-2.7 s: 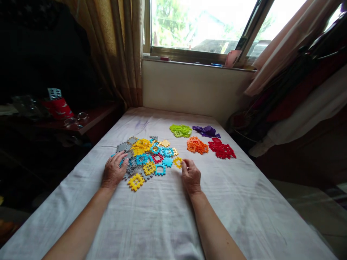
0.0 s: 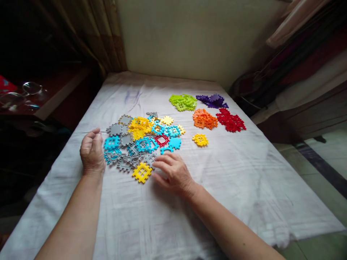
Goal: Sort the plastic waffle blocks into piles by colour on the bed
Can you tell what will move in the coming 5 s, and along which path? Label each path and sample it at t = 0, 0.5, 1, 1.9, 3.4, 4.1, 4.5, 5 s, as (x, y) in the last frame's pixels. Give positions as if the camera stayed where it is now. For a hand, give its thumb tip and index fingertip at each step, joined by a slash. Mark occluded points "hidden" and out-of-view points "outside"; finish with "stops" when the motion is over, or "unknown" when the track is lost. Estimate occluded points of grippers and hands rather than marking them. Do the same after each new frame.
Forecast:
yellow window waffle block: (142, 173) (140, 169) (201, 137) (202, 140) hidden hidden hidden hidden
yellow window waffle block: (181, 130) (181, 130) (181, 130) (181, 130) (202, 138) stops
left hand: (100, 133)/(100, 130) (106, 133)/(103, 129) (112, 135)/(109, 129) (113, 136)/(109, 129) (114, 135)/(110, 129) (117, 136)/(115, 130) (118, 137)/(117, 130) (124, 141)/(124, 134)
right hand: (153, 172)/(152, 166) (141, 178)/(140, 171) (210, 134)/(205, 140) (163, 148)/(159, 142) (208, 138)/(207, 132) (159, 145)/(160, 143) (139, 138)/(139, 129) (134, 139)/(133, 135)

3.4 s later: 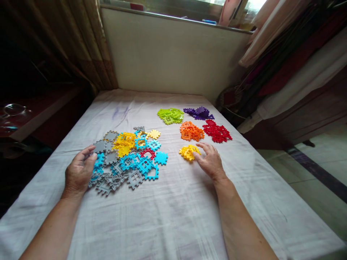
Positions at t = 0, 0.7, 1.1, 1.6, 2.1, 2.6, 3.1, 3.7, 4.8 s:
yellow waffle block: hidden hidden hidden (116, 152) (115, 152) (168, 137) (189, 149) hidden hidden
yellow waffle block: hidden hidden hidden hidden hidden (133, 143) (133, 143) (133, 143) (158, 143)
left hand: (96, 154)/(94, 147) (99, 155)/(99, 148) (100, 156)/(101, 148) (107, 159)/(109, 151) (103, 160)/(107, 151) (104, 158)/(107, 152) (104, 157)/(107, 152) (105, 158)/(109, 153) (102, 157)/(105, 152)
right hand: (195, 151)/(194, 145) (145, 161)/(147, 159) (124, 155)/(124, 146) (119, 157)/(118, 152) (117, 158)/(120, 154) (173, 142)/(173, 141) (194, 151)/(192, 143) (170, 156)/(171, 148) (163, 142)/(162, 143)

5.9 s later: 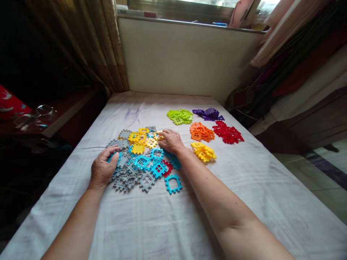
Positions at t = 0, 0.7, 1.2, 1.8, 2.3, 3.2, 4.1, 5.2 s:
yellow waffle block: (159, 136) (194, 145) (196, 150) hidden hidden hidden hidden hidden
solid yellow waffle block: (165, 134) (165, 134) (165, 134) (164, 136) (214, 143) hidden hidden hidden
yellow open-frame waffle block: (151, 143) (151, 143) (151, 143) (151, 143) (151, 143) (151, 143) (167, 138) (196, 149)
right hand: (159, 142)/(158, 136) (195, 150)/(196, 145) (193, 148)/(190, 145) (165, 140)/(167, 137) (214, 148)/(214, 146) (169, 152)/(166, 148) (173, 137)/(170, 136) (146, 141)/(144, 133)

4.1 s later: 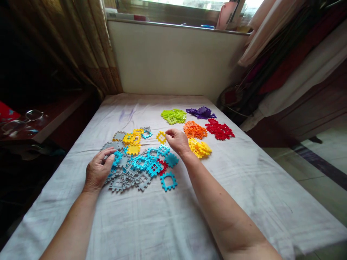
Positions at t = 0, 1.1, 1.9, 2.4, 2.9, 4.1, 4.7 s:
yellow open-frame waffle block: (162, 137) (189, 147) hidden hidden hidden hidden hidden
yellow window waffle block: (135, 139) (136, 139) (148, 144) (156, 152) (159, 149) (201, 149) hidden
solid yellow waffle block: (133, 150) (133, 150) (156, 161) (173, 167) stops
yellow window waffle block: hidden hidden (148, 149) (155, 153) stops
left hand: (113, 155)/(115, 152) (111, 154)/(114, 152) (129, 138)/(126, 134) (149, 165)/(149, 151) (158, 180)/(161, 172) (153, 174)/(152, 164) (149, 170)/(150, 165)
right hand: (167, 136)/(164, 135) (141, 142)/(139, 133) (149, 154)/(151, 150) (165, 153)/(159, 147) (167, 148)/(161, 144) (208, 145)/(204, 143) (172, 164)/(171, 158)

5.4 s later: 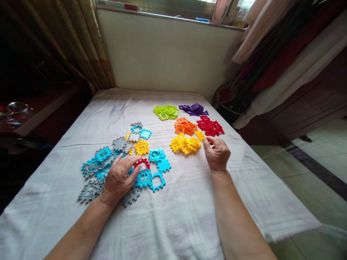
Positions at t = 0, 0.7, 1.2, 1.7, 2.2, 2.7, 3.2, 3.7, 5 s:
solid yellow waffle block: (200, 135) (188, 145) hidden hidden hidden hidden hidden hidden hidden
yellow window waffle block: (142, 147) (142, 147) (139, 148) (154, 140) (185, 146) (188, 150) stops
yellow window waffle block: (127, 136) (127, 136) (127, 136) (127, 136) (127, 136) (127, 136) (127, 136) (128, 137) (122, 129)
left hand: (139, 167)/(142, 160) (141, 171)/(143, 169) (136, 170)/(136, 173) (135, 169)/(137, 171) (134, 167)/(135, 169) (129, 158)/(133, 149) (118, 147)/(117, 143) (127, 140)/(127, 139) (117, 129)/(117, 129)
right hand: (204, 139)/(203, 139) (194, 144)/(193, 145) (141, 157)/(138, 147) (156, 142)/(155, 142) (193, 144)/(190, 143) (194, 144)/(191, 143) (195, 143)/(192, 142) (198, 143)/(194, 141) (203, 141)/(199, 140)

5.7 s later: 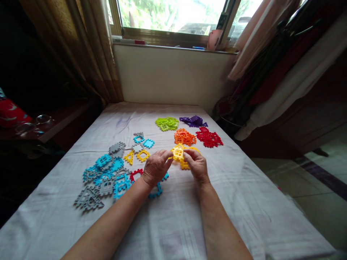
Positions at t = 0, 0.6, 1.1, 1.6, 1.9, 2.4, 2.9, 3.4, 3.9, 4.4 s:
yellow window waffle block: (178, 153) (185, 152) hidden hidden hidden hidden hidden hidden hidden hidden
yellow open-frame waffle block: (143, 156) (144, 155) (163, 149) (181, 150) (176, 153) hidden hidden hidden hidden hidden
yellow triangular waffle block: (129, 157) (129, 157) (129, 157) (129, 157) (129, 157) (130, 155) (153, 147) (185, 150) hidden hidden
pile of yellow waffle blocks: (185, 159) (185, 159) (185, 159) (185, 159) (185, 159) (185, 159) (185, 159) (185, 159) (192, 152) (205, 156)
left hand: (170, 158)/(171, 157) (143, 162)/(144, 160) (160, 156)/(162, 154) (182, 156)/(183, 153) (169, 156)/(170, 152) (132, 159)/(127, 156) (151, 153)/(151, 146) (186, 156)/(185, 147) (143, 159)/(144, 154) (141, 160)/(143, 155)
right hand: (184, 152)/(183, 151) (194, 152)/(193, 150) (203, 152)/(200, 150) (204, 151)/(200, 149) (204, 151)/(200, 149) (202, 152)/(199, 150) (204, 152)/(199, 150) (206, 151)/(201, 149) (167, 155)/(170, 152) (187, 157)/(189, 155)

